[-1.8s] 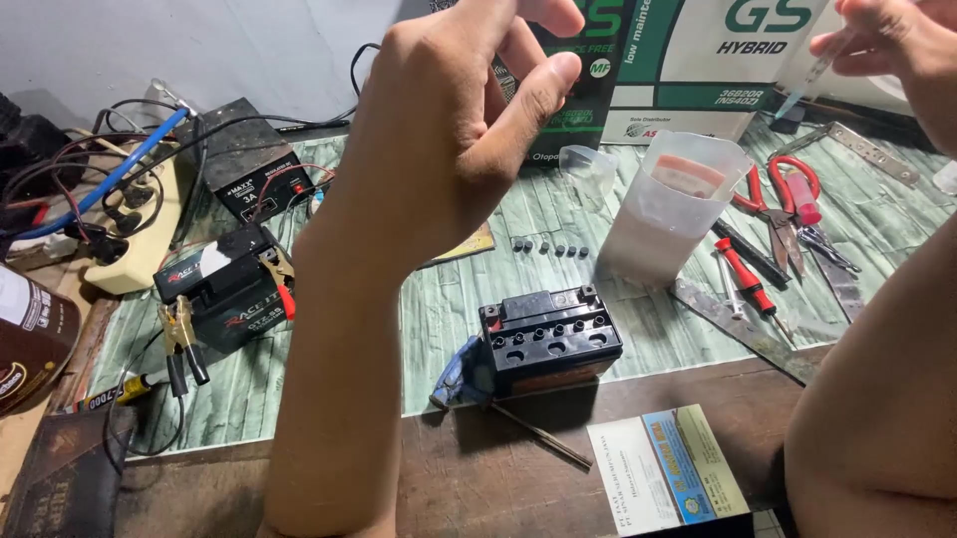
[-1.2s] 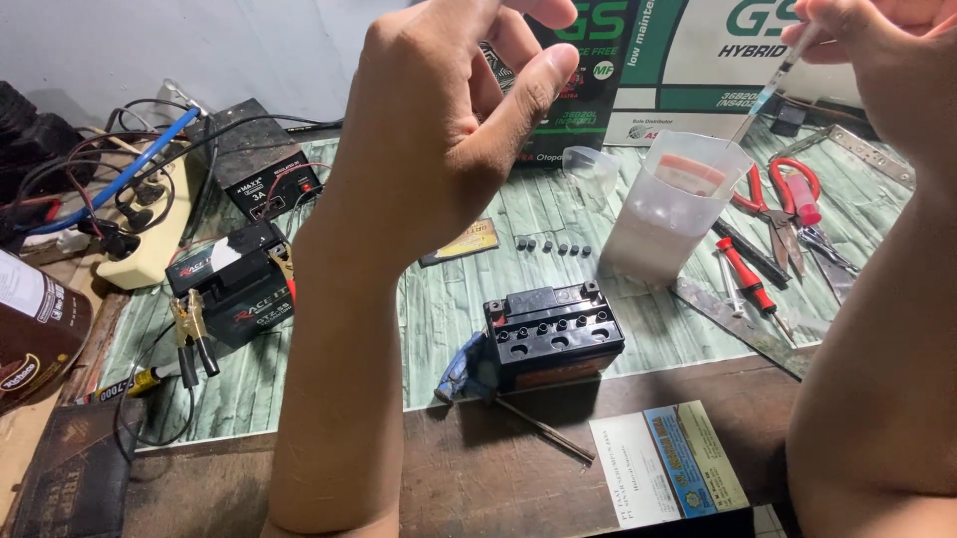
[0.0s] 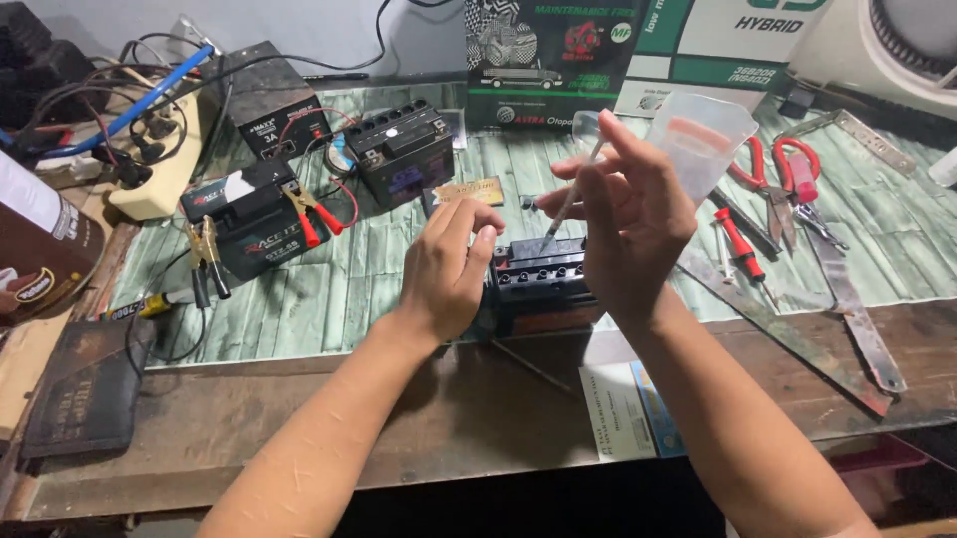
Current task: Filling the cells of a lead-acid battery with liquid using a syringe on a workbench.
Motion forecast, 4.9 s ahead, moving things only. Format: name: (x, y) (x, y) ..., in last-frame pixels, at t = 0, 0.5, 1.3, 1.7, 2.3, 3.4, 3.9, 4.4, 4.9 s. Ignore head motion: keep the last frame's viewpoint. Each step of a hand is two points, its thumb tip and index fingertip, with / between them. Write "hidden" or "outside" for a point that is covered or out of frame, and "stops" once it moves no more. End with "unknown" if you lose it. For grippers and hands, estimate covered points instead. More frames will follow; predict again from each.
thin clear plastic syringe: (576, 188) (550, 196) (529, 226) (526, 217) (525, 213) (540, 216) (538, 217) (530, 222) (530, 215)
left hand: (487, 230)/(497, 235) (482, 231)/(488, 235) (532, 250)/(519, 252) (531, 245)/(516, 250) (528, 241)/(524, 243) (540, 251)/(529, 249) (542, 255)/(529, 250) (523, 250)/(517, 254) (525, 254)/(516, 252)
right hand: (586, 175)/(602, 125) (546, 182)/(561, 131) (526, 203)/(531, 173) (524, 194)/(517, 189) (520, 176)/(520, 179) (541, 183)/(543, 182) (536, 185)/(551, 184) (570, 180)/(596, 173) (569, 167)/(594, 167)

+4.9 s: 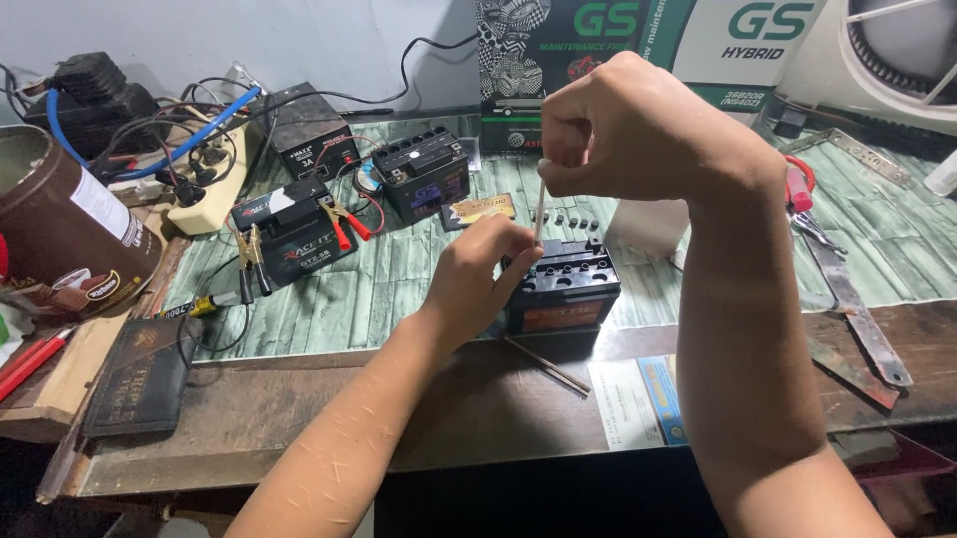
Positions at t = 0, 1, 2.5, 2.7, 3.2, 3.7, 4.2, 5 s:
right hand: (572, 167)/(594, 166) (565, 159)/(583, 165) (567, 133)/(576, 142) (558, 128)/(581, 133) (560, 135)/(580, 140) (557, 227)/(562, 202) (547, 161)/(577, 176) (543, 145)/(572, 151)

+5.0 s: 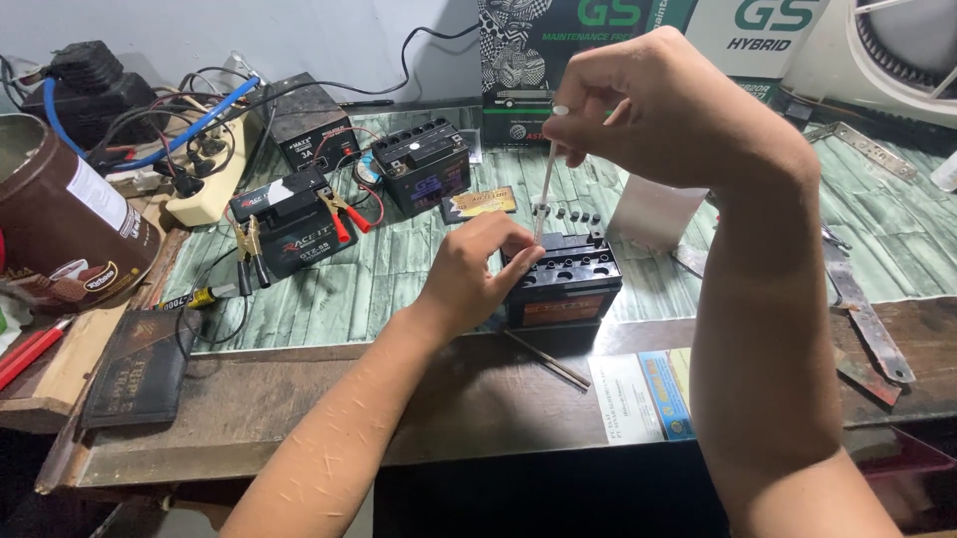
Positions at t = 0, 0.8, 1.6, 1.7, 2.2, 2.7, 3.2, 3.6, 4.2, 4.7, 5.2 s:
thin clear plastic syringe: (544, 191) (545, 191) (541, 180) (538, 177) (556, 181) (837, 81) (818, 86) (793, 97) (767, 110) (702, 145) (630, 180)
left hand: (540, 251)/(530, 255) (541, 251)/(531, 254) (536, 241)/(529, 249) (537, 240)/(529, 249) (543, 242)/(539, 242) (498, 213)/(485, 182) (504, 216)/(496, 194) (506, 221)/(504, 208) (510, 223)/(514, 226) (517, 231)/(518, 232) (518, 233)/(517, 233)
right hand: (542, 136)/(572, 143) (539, 126)/(569, 156) (538, 129)/(588, 139) (531, 130)/(568, 128) (533, 206)/(544, 147) (849, 48)/outside (812, 66)/outside (797, 66)/(921, 26) (796, 67)/(806, 85) (755, 82)/(789, 74) (636, 131)/(663, 120)

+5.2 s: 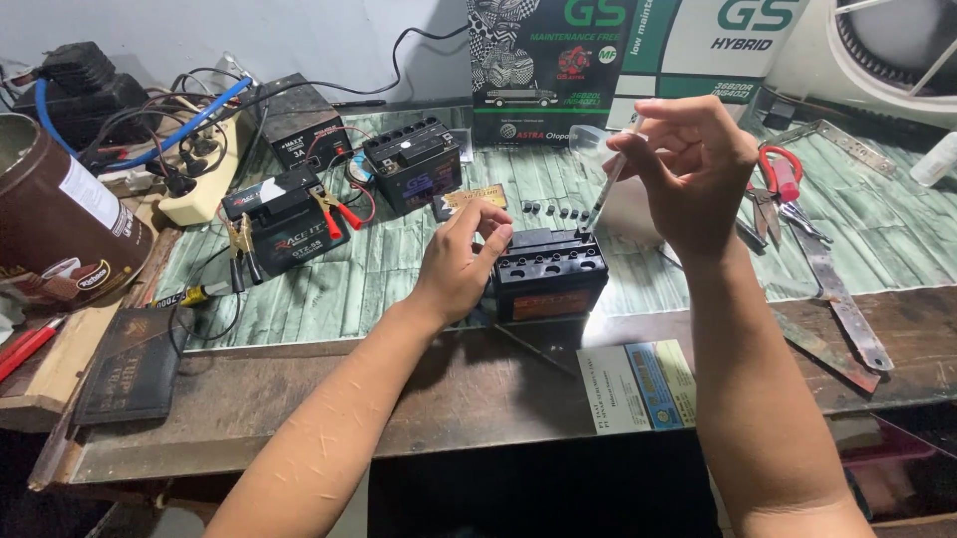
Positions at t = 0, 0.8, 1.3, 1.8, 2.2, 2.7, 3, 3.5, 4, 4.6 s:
thin clear plastic syringe: (613, 175) (602, 180) (584, 202) (599, 200) (585, 216) (586, 211) (587, 210) (588, 209) stops
left hand: (506, 228)/(506, 229) (509, 226)/(506, 226) (511, 219)/(505, 222) (663, 132)/(624, 115) (610, 175)/(601, 165) (611, 188)/(606, 185) (580, 180)/(600, 183) (594, 157)/(617, 139) (597, 149)/(630, 106) (617, 108)/(647, 64)
right hand: (617, 127)/(643, 116) (598, 151)/(613, 115) (573, 176)/(589, 157) (593, 194)/(598, 160) (587, 206)/(585, 178) (575, 205)/(583, 190) (596, 197)/(594, 185) (584, 199)/(588, 198) (588, 198)/(603, 198) (588, 201)/(601, 200)

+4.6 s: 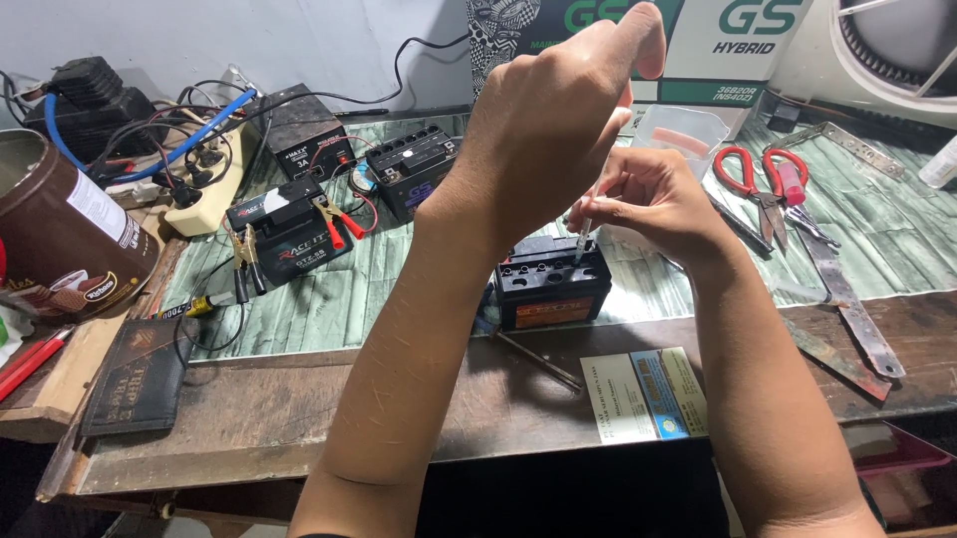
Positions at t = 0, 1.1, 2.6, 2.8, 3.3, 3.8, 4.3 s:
left hand: (611, 115)/(639, 72) (582, 150)/(619, 115) (587, 157)/(622, 111) (611, 135)/(632, 78) (624, 153)/(632, 118) (613, 164)/(624, 130) (613, 127)/(643, 66)

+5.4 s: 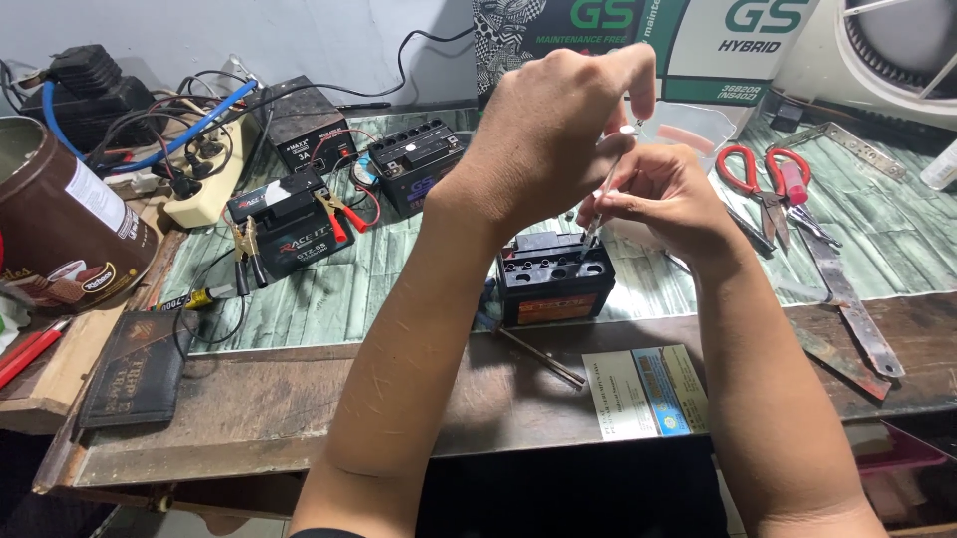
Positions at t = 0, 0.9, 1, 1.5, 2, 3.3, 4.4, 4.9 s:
thin clear plastic syringe: (604, 197) (601, 199) (600, 199) (602, 186) (599, 199) (762, 47) (740, 32) (749, 43)
left hand: (621, 145)/(631, 115) (596, 138)/(621, 128) (597, 144)/(618, 128) (617, 111)/(625, 107) (606, 133)/(618, 123) (517, 27)/(496, 14) unknown
right hand: (599, 202)/(607, 202) (596, 204)/(604, 199) (596, 203)/(605, 199) (593, 207)/(605, 203) (593, 206)/(603, 199) outside/(803, 3) (721, 26)/outside (749, 22)/(805, 2)

